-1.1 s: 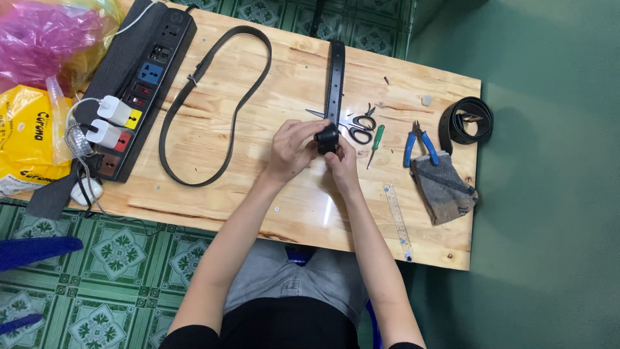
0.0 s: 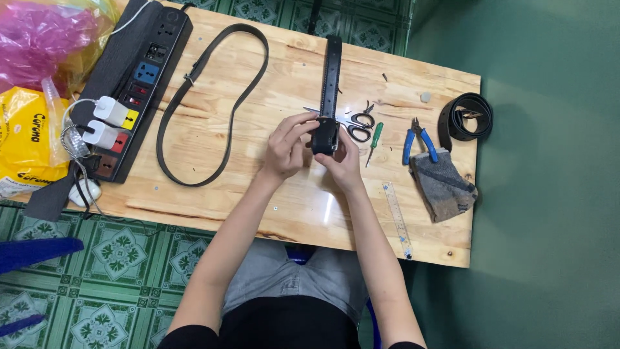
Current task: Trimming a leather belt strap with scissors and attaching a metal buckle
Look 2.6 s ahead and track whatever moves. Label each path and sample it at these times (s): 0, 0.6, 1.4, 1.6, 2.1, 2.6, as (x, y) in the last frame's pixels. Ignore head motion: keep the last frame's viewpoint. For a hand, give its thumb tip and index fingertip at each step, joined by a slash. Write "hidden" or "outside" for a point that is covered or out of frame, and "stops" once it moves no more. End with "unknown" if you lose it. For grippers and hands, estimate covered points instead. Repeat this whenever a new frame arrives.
black leather belt with punched holes: (326, 129) (324, 124) (334, 121) stops
left hand: (299, 131)/(319, 124) (318, 129)/(313, 115) (325, 145)/(321, 124) stops
right hand: (312, 153)/(325, 122) (308, 148)/(329, 114) (316, 140)/(344, 109) (316, 141)/(344, 111) (321, 134)/(355, 110) (320, 138)/(354, 113)

